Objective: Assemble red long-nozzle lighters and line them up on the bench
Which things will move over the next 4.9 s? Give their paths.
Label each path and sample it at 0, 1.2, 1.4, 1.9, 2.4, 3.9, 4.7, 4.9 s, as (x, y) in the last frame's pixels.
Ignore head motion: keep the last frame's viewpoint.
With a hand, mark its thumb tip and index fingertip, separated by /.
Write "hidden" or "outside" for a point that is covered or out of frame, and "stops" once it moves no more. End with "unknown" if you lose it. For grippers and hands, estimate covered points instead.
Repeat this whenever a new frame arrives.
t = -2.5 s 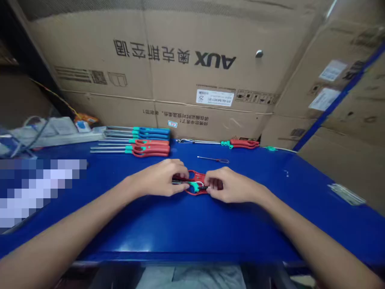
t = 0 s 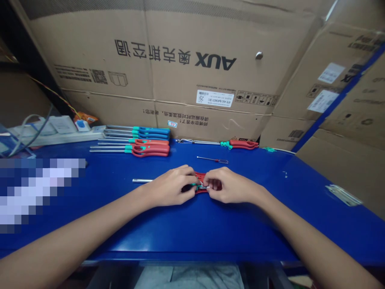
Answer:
left hand: (195, 188)/(198, 189) (198, 189)/(201, 187) (198, 190)/(200, 189) (194, 195)/(199, 189) (195, 197)/(200, 189) (193, 187)/(195, 189) stops
right hand: (213, 192)/(208, 193) (208, 190)/(204, 192) (206, 189)/(203, 191) (209, 188)/(206, 192) (206, 187)/(205, 191) stops

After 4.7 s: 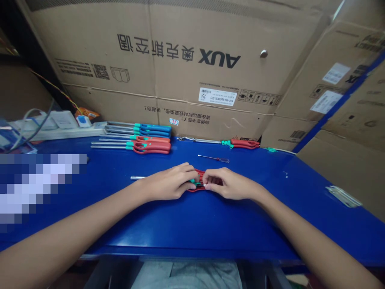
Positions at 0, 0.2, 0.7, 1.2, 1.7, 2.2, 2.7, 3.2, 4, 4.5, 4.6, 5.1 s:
open red lighter with green trigger and metal nozzle: (198, 185) (198, 186) (198, 186) (198, 186) (198, 187) (199, 190) (201, 193) (202, 193) stops
right hand: (206, 186)/(205, 188) (205, 187)/(205, 189) (207, 185)/(204, 189) (204, 185)/(206, 185) (205, 193)/(207, 186) (211, 197)/(210, 187) (206, 190)/(205, 191) (207, 192)/(203, 193) stops

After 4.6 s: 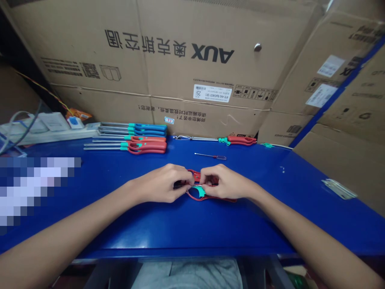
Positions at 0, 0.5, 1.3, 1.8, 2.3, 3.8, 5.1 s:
right hand: (205, 191)/(205, 191) (205, 189)/(202, 187) (204, 183)/(197, 186) (204, 183)/(199, 186) (205, 184)/(199, 187) (206, 185)/(206, 188) (204, 187)/(203, 191)

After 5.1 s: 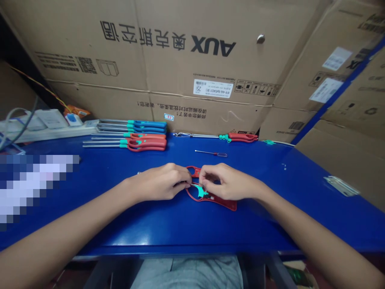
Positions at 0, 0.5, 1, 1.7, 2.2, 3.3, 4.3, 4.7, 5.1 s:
small red-handled screwdriver: (212, 153) (212, 153) (212, 153) (212, 153) (212, 153) (212, 153) (214, 152) (222, 185) (216, 186)
left hand: (187, 185)/(191, 189) (189, 188)/(191, 195) (183, 189)/(193, 192) (192, 199)/(194, 192) (190, 195)/(192, 194) (186, 193)/(186, 201) (186, 189)/(192, 196) (195, 194)/(193, 193) (196, 194)/(192, 193)
right hand: (204, 184)/(204, 188) (202, 183)/(206, 185) (204, 179)/(205, 179) (207, 201)/(201, 189) (205, 191)/(204, 195) (207, 194)/(208, 196) (218, 155)/(214, 157) (226, 187)/(228, 189) (221, 187)/(224, 191)

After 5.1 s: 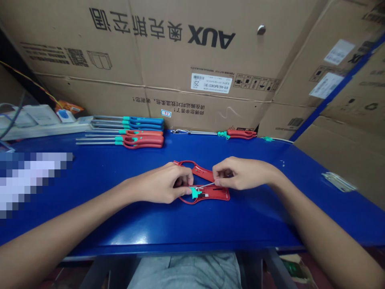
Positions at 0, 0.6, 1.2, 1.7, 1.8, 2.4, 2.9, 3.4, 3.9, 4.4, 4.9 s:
small red-handled screwdriver: (214, 183) (214, 183) (214, 182) (210, 182) (210, 182) (209, 183) (209, 184) (205, 185) stops
left hand: (193, 192)/(189, 190) (191, 192)/(195, 190) (191, 189)/(192, 196) (190, 188)/(191, 196) (190, 187)/(192, 195) (187, 186)/(190, 193) (187, 188)/(191, 190) (168, 192)/(170, 189) (168, 191)/(171, 190) (172, 191)/(174, 192) (172, 191)/(171, 195)
right hand: (219, 184)/(222, 188) (220, 184)/(224, 189) (220, 183)/(221, 188) (214, 183)/(218, 188) (213, 183)/(218, 188) (211, 183)/(216, 189) (212, 186)/(216, 191) stops

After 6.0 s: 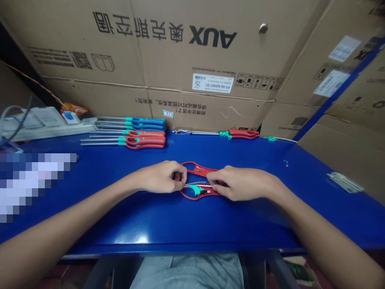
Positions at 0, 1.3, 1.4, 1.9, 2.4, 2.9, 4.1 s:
small red-handled screwdriver: (209, 185) (209, 186) (209, 187) (208, 187) (208, 187) (210, 184) (218, 162)
right hand: (215, 188)/(219, 192) (215, 189)/(219, 194) (215, 188)/(219, 194) (215, 190)/(220, 194) (215, 190)/(220, 195) (215, 185)/(221, 191) (218, 164)/(220, 167)

